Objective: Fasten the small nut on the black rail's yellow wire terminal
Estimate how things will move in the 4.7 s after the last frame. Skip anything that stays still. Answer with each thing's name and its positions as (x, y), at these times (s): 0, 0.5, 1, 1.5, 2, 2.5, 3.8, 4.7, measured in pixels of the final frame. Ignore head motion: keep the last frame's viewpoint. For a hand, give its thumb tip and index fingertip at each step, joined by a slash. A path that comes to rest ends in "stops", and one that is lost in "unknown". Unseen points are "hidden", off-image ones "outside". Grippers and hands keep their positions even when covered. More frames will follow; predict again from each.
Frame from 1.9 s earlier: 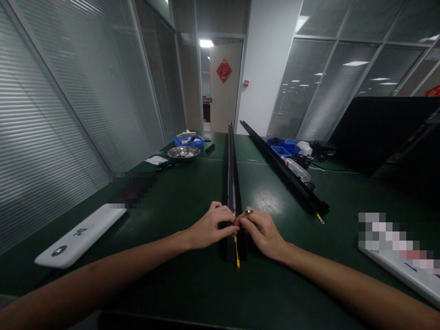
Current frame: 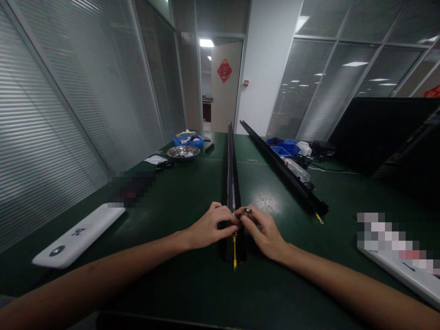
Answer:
right hand: (180, 218)/(172, 217) (188, 213)/(180, 207) (188, 212)/(180, 207) (189, 212)/(179, 209) (189, 212)/(179, 208) (188, 215)/(179, 208) (187, 214)/(179, 208) (179, 218)/(173, 221)

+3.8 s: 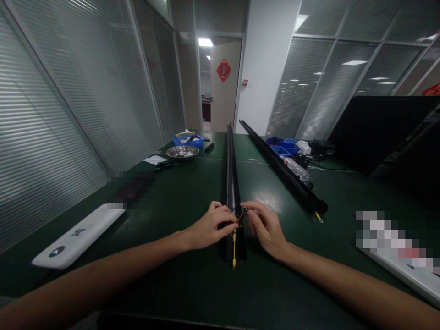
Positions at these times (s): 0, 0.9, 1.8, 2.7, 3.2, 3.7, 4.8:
left hand: (176, 228)/(176, 232) (175, 228)/(176, 230) (176, 230)/(175, 231) (176, 227)/(175, 232) (176, 228)/(176, 231) (177, 229)/(175, 232) (172, 220)/(167, 223)
right hand: (187, 213)/(178, 207) (179, 218)/(173, 221) (180, 218)/(174, 225) stops

